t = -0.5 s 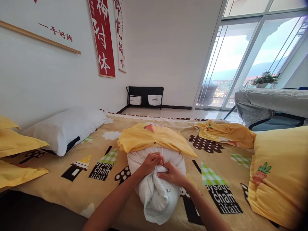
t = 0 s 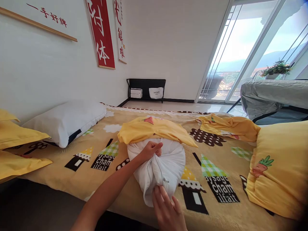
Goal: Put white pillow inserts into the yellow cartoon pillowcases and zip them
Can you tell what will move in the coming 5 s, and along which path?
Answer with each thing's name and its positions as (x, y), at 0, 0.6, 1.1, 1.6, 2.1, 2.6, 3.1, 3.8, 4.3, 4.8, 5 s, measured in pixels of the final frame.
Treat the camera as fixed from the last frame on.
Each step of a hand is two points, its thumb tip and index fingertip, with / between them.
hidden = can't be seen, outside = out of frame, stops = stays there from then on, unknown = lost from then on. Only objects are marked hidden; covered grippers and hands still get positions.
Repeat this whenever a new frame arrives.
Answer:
white pillow insert: (157, 168) (157, 167) (157, 166) (158, 165) (158, 166) (155, 166) (155, 169) (155, 159) (153, 157) (154, 161) (155, 162)
left hand: (162, 143)/(155, 152) (160, 138)/(153, 148) (164, 136)/(157, 147) (166, 133)/(160, 146) (167, 133)/(159, 144) (168, 134)/(160, 146) (163, 139)/(154, 144) (142, 135)/(144, 137) (140, 133)/(142, 136) (147, 142)/(146, 139) (147, 141)/(147, 141)
right hand: (157, 205)/(148, 194) (153, 208)/(149, 207) (161, 201)/(154, 191) (152, 201)/(149, 198) (148, 203)/(145, 209) (154, 158)/(158, 156) (157, 153)/(158, 158) (151, 142)/(153, 146) (148, 137)/(148, 139) (148, 140)/(150, 144) (149, 141)/(152, 146)

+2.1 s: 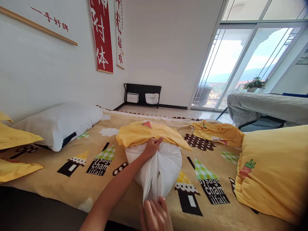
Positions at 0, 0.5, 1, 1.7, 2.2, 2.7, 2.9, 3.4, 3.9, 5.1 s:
white pillow insert: (155, 169) (152, 170) (152, 173) (152, 164) (150, 160) (151, 164) (152, 166) (154, 164) (151, 170) (151, 171)
left hand: (164, 137)/(157, 148) (165, 138)/(157, 149) (160, 142)/(152, 147) (140, 139)/(141, 141) (138, 137)/(140, 140) (144, 145)/(143, 143) (144, 145)/(144, 145) (137, 147)/(141, 141) (148, 140)/(152, 135) (164, 152)/(162, 152)
right hand: (147, 206)/(143, 213) (151, 162)/(156, 159) (154, 156)/(155, 162) (148, 146)/(151, 150) (145, 141)/(145, 143) (145, 144)/(147, 148) (147, 145)/(149, 149) (170, 157)/(168, 148) (159, 158)/(151, 149) (168, 148)/(165, 153)

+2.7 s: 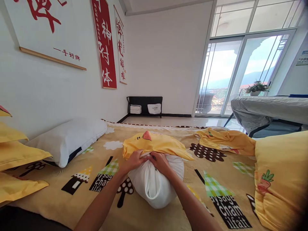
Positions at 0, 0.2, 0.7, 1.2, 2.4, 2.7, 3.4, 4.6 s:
white pillow insert: (155, 179) (156, 180) (158, 179) (156, 185) (156, 187) (155, 187) (153, 183) (152, 181)
left hand: (147, 158)/(147, 156) (147, 157)/(147, 157) (140, 159)/(144, 153) (151, 152)/(154, 147) (168, 165)/(166, 164) (162, 165)/(162, 162) (163, 162)/(164, 161) (162, 156)/(160, 158)
right hand: (148, 156)/(150, 161) (149, 157)/(152, 162) (174, 170)/(172, 160) (163, 171)/(154, 162) (172, 161)/(170, 165) (177, 168)/(176, 166) (170, 161)/(166, 160) (174, 168)/(170, 163)

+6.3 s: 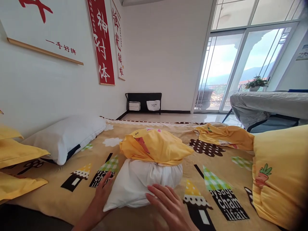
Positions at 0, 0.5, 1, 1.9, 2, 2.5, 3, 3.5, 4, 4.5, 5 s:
yellow cartoon pillowcase: (155, 146) (157, 147) (159, 146) (158, 146) (158, 145) (156, 130) (149, 125) (144, 118) (148, 132) (151, 149) (151, 143)
white pillow insert: (147, 180) (154, 179) (155, 178) (162, 177) (161, 177) (168, 154) (165, 146) (160, 136) (160, 157) (160, 178) (160, 174)
left hand: (112, 198)/(114, 180) (139, 159)/(144, 158) (149, 156)/(152, 156) (142, 163)/(145, 166) (141, 162)/(144, 164) (143, 151)/(144, 155) (131, 143)/(134, 144) (126, 147)/(128, 144) (126, 155)/(129, 155) (137, 172)/(142, 172) (144, 158)/(143, 162)
right hand: (156, 209)/(148, 192) (156, 173)/(153, 172) (159, 180)/(149, 172) (156, 189)/(148, 175) (150, 199)/(142, 183) (149, 156)/(145, 152) (144, 149)/(141, 143) (144, 137)/(142, 136) (147, 176)/(139, 170) (155, 191)/(149, 187) (149, 172)/(146, 173)

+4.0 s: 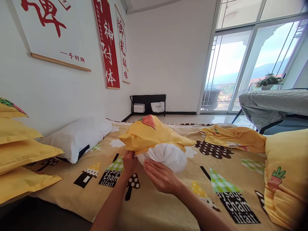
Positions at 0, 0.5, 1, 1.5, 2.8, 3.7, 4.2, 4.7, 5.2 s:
yellow cartoon pillowcase: (153, 133) (156, 149) (157, 143) (154, 140) (149, 130) (164, 136) (156, 146) (150, 171) (149, 187)
white pillow insert: (165, 157) (165, 177) (165, 173) (164, 167) (156, 151) (153, 143) (144, 150) (151, 153) (151, 161)
left hand: (132, 155)/(135, 154) (143, 171)/(148, 170) (150, 158)/(149, 161) (150, 152)/(150, 158) (141, 141)/(142, 144) (130, 138)/(130, 145) (123, 151)/(123, 150) (126, 149)/(126, 148) (124, 167)/(122, 167)
right hand: (152, 174)/(145, 168) (160, 189)/(155, 185) (155, 171)/(151, 171) (160, 179)/(153, 168) (150, 166)/(145, 159) (155, 136)/(154, 128) (143, 161)/(138, 151) (176, 140)/(176, 136) (176, 142)/(176, 138)

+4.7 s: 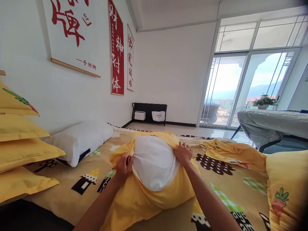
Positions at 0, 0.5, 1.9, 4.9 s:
yellow cartoon pillowcase: (153, 180) (152, 197) (171, 172) (169, 199)
white pillow insert: (154, 162) (154, 169) (166, 146) (166, 166)
left hand: (131, 155)/(130, 154) (128, 173)/(127, 173) (129, 133)/(126, 136) (108, 182)/(104, 190)
right hand: (178, 150)/(178, 146) (179, 152)/(178, 148) (212, 140)/(209, 137) unknown

